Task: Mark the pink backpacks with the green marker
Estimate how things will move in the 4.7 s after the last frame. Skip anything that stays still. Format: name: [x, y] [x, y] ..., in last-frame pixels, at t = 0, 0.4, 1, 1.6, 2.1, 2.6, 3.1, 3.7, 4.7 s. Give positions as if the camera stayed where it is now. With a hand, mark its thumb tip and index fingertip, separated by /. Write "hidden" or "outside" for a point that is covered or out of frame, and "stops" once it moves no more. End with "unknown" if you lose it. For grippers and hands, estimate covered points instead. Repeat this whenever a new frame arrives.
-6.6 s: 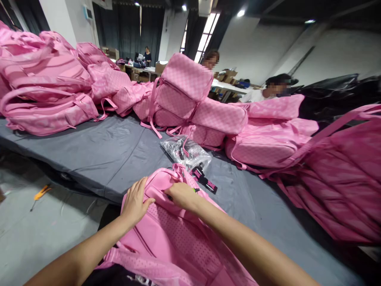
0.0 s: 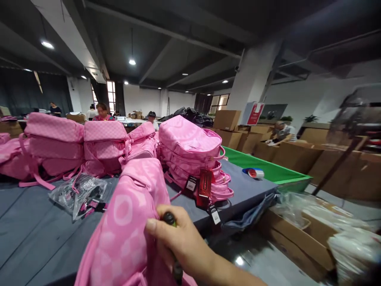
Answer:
pink backpack: [128, 226] [133, 238] [150, 223] [143, 229] [124, 238] [118, 236] [118, 236] [122, 241] [111, 225]
green marker: [173, 242] [192, 267] [170, 240] [165, 247] [153, 248] [149, 246] [145, 250] [146, 253] [151, 214]
right hand: [149, 213]/[158, 227] [184, 251]/[185, 259] [165, 220]/[159, 219] [159, 251]/[158, 234] [148, 252]/[145, 238] [145, 248]/[142, 234] [145, 250]/[137, 239] [145, 254]/[141, 239] [142, 213]/[143, 216]

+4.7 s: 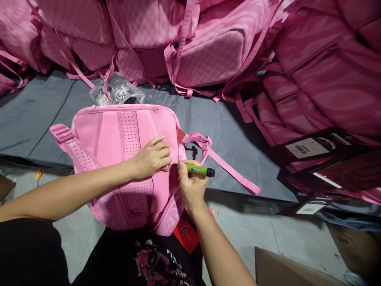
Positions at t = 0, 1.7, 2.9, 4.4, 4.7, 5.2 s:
pink backpack: [128, 167] [139, 259] [165, 241] [162, 212] [159, 203] [156, 201]
green marker: [195, 169] outside [186, 222] [198, 173] [187, 173] [178, 173]
left hand: [173, 169]/[165, 163] [176, 196]/[153, 186] [170, 159]/[185, 122] [166, 149]/[171, 127] [162, 147]/[170, 127] [160, 145]/[170, 128]
right hand: [180, 162]/[180, 165] [239, 249]/[250, 233] [172, 208]/[163, 202] [187, 170]/[186, 164] [177, 176]/[167, 171] [169, 175]/[157, 173]

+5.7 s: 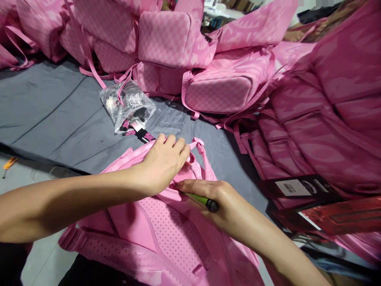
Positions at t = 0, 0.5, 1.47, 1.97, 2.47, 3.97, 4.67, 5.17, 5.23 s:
pink backpack: [167, 224] [166, 225] [152, 193] [147, 203] [153, 211] [160, 221] [157, 213] [156, 209] [153, 210]
green marker: [198, 198] [197, 197] hidden hidden [181, 212] [152, 191] [151, 186] [149, 185] [147, 185]
left hand: [174, 160]/[186, 146] [175, 159]/[185, 147] [171, 156]/[180, 146] [141, 166]/[174, 139] [139, 178]/[169, 145] [134, 164]/[150, 129] [135, 161]/[148, 131] stops
right hand: [185, 199]/[173, 195] [182, 192]/[179, 187] unknown

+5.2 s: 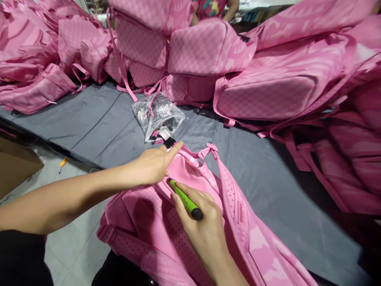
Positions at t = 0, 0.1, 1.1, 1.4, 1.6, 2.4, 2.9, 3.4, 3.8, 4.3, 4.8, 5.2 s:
pink backpack: [190, 226] [188, 226] [171, 220] [166, 207] [167, 188] [166, 194] [172, 209] [179, 225] [184, 241] [173, 230] [166, 210] [162, 208]
green marker: [185, 199] [183, 199] [177, 192] [232, 137] [186, 131] [186, 122] [203, 109] [223, 154] [206, 177] [186, 191] [177, 169] [174, 165]
small black and pink tag: hidden hidden hidden hidden hidden [179, 124] [191, 114] [192, 153] [188, 175] hidden hidden hidden
left hand: [166, 170]/[180, 143] [165, 170]/[180, 143] [162, 167]/[176, 145] [159, 167]/[174, 142] [155, 165]/[169, 142] [157, 163]/[168, 139] [156, 165]/[167, 139] [160, 164]/[174, 138] [162, 174]/[169, 146] [166, 191]/[171, 152] [167, 189]/[165, 149] [166, 186]/[164, 148]
right hand: [175, 194]/[172, 182] [174, 193]/[171, 182] [170, 189]/[164, 182] [208, 136]/[196, 128] [185, 133]/[180, 132] [184, 125]/[184, 126] [192, 115]/[194, 116] [197, 161]/[191, 157] [203, 183]/[192, 180] [190, 193]/[188, 203] [170, 172]/[165, 176] [164, 166]/[165, 166]

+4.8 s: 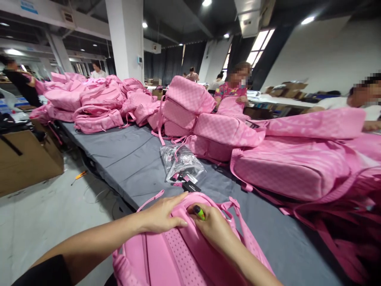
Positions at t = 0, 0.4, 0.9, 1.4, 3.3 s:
green marker: [199, 212] [197, 207] [192, 204] [193, 203] hidden
left hand: [188, 228]/[190, 192] [188, 225]/[189, 190] [186, 222]/[187, 190] [185, 220]/[188, 191] unknown
right hand: [192, 213]/[187, 215] [188, 206]/[188, 207] [188, 206]/[187, 204] [189, 204]/[187, 200] unknown

